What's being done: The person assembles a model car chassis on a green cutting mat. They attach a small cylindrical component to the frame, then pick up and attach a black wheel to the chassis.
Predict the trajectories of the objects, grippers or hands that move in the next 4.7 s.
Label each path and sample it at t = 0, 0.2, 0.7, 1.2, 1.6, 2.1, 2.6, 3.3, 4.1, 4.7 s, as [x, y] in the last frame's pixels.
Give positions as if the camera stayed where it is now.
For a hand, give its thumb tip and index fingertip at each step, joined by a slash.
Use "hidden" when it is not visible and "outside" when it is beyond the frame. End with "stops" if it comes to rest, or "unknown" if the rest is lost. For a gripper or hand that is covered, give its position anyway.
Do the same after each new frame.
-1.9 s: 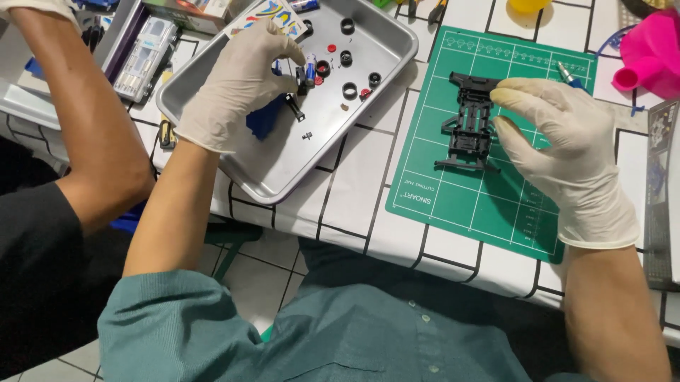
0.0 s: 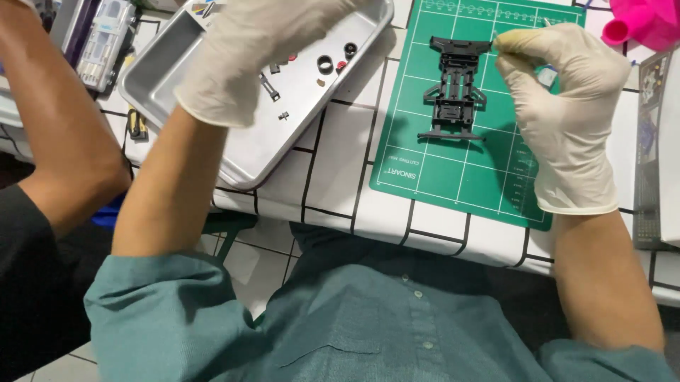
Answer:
black wheel hub: hidden hidden hidden hidden [506, 20] [490, 30] [493, 44] [496, 59] [492, 44] [490, 43]
thin metal axle: [492, 40] [498, 32] [491, 47] [505, 41] [516, 36] [496, 45] hidden hidden hidden hidden
right hand: [497, 48]/[499, 44] [503, 46]/[501, 38] [511, 51]/[498, 50] [545, 29]/[537, 19] [529, 38]/[524, 37] [514, 47]/[501, 45] [520, 42]/[500, 48] [518, 60]/[501, 58] [509, 55]/[505, 45] [501, 61]/[501, 50]

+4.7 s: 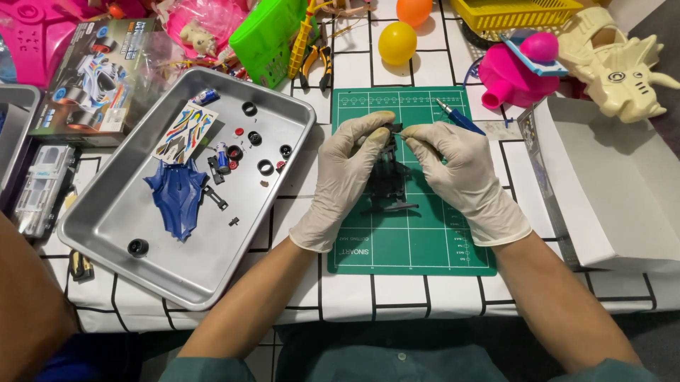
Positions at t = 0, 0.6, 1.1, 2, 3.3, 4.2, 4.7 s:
black wheel hub: [394, 128] [393, 136] hidden hidden hidden [421, 111] [438, 100]
left hand: [385, 132]/[390, 116] [391, 141]/[395, 125] [392, 140]/[396, 134] [393, 145]/[395, 141] [398, 152]/[401, 145] [299, 131]/[291, 124] [268, 168]/[279, 158]
right hand: [408, 139]/[405, 132] [405, 147]/[403, 137] [404, 150]/[401, 144] [404, 151]/[400, 147] [403, 154]/[400, 146] [434, 117]/[431, 112] [452, 108]/[443, 108]

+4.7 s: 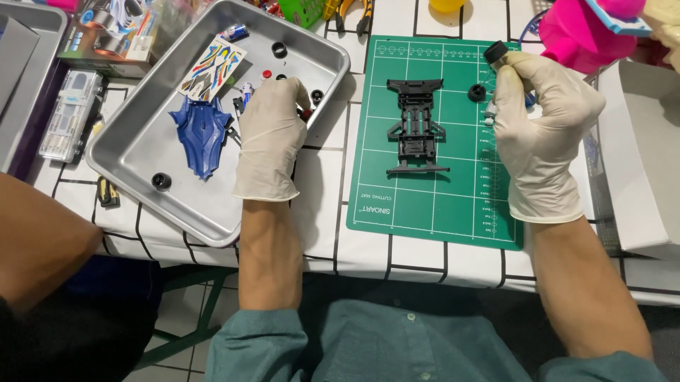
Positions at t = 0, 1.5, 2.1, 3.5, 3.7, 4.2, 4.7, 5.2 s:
black wheel hub: [495, 52] [452, 88] [451, 94] [453, 96] [450, 98] [444, 95] [443, 88] [445, 95]
left hand: [293, 119]/[306, 109] [442, 97]/[446, 67] [440, 96]/[445, 71] [442, 98]/[447, 75] [438, 100]/[446, 77] [434, 99]/[441, 76] [434, 88]/[437, 73] [437, 101]/[444, 74]
right hand: [511, 62]/[499, 61] [455, 88]/[456, 90] [456, 94]/[458, 101] [458, 93]/[460, 103] [457, 97]/[457, 104] [450, 96]/[452, 106] [442, 89]/[448, 89] [452, 92]/[454, 102]

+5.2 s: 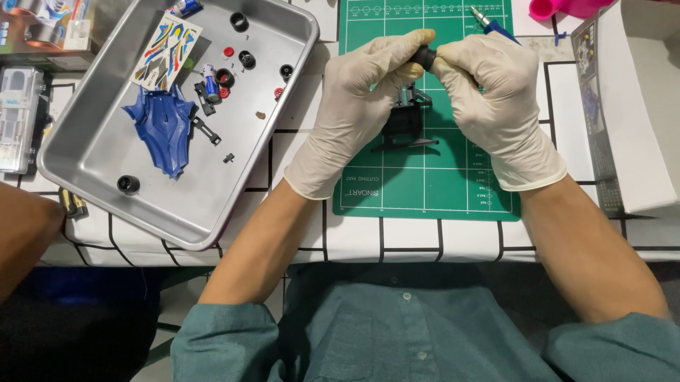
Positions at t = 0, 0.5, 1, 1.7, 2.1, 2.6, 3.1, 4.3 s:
black rubber tire: [423, 56] [422, 63] [424, 59] [421, 63] [419, 70] [423, 65] [421, 68] [418, 69]
left hand: [420, 68]/[425, 35] [413, 62]/[429, 53] [423, 70]/[422, 44] [427, 76]/[432, 54] [426, 89]/[424, 51] [423, 86]/[421, 47] [419, 87]/[417, 50] [411, 71]/[417, 59]
right hand: [436, 55]/[439, 67] [435, 61]/[440, 77] [439, 57]/[440, 76] [434, 62]/[436, 74] [433, 66]/[439, 83] [433, 63]/[435, 76] [430, 62]/[430, 77] [437, 69]/[447, 98]

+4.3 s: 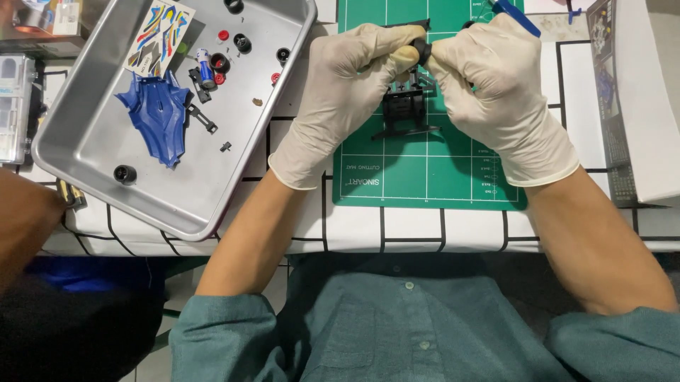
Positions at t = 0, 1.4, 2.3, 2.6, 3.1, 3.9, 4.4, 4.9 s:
left hand: [413, 52]/[420, 39] [412, 61]/[418, 34] [423, 66]/[418, 56] [418, 60]/[421, 48] [409, 51]/[431, 15] [422, 62]/[428, 40] [418, 46]/[420, 18] [419, 55]/[423, 47]
right hand: [441, 50]/[452, 81] [429, 49]/[433, 64] [436, 55]/[442, 77] [426, 57]/[440, 82] [437, 45]/[439, 50] [437, 52]/[449, 79] [437, 40]/[441, 46] [432, 46]/[439, 60]

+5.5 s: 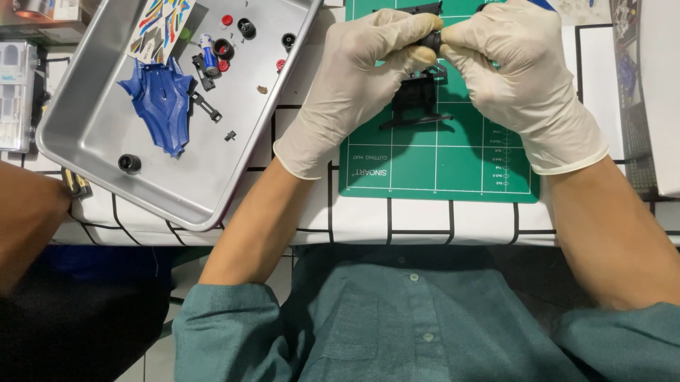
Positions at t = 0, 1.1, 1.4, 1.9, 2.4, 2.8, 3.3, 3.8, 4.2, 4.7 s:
black wheel hub: [433, 41] [433, 35] [431, 37] [434, 29] [435, 20] [433, 36] [433, 32] [434, 16] [441, 10] [437, 21]
black rubber tire: [430, 40] [431, 34] [428, 36] [431, 28] [433, 19] [431, 34] [431, 31] [432, 15] [440, 9] [436, 21]
left hand: [436, 53]/[437, 21] [429, 41]/[429, 13] [428, 47]/[429, 17] [430, 34]/[435, 13] [423, 34]/outside [428, 33]/[419, 46] [430, 45]/[428, 10] [423, 24]/outside [422, 22]/[427, 6] [424, 33]/[422, 24]
right hand: [449, 36]/[460, 62] [442, 28]/[449, 52] [441, 27]/[449, 48] [437, 28]/[452, 56] [438, 20]/[443, 30] [444, 33]/[453, 55] [438, 31]/[439, 39] [433, 28]/[437, 27] [440, 19]/[446, 25] [446, 22]/[446, 23]

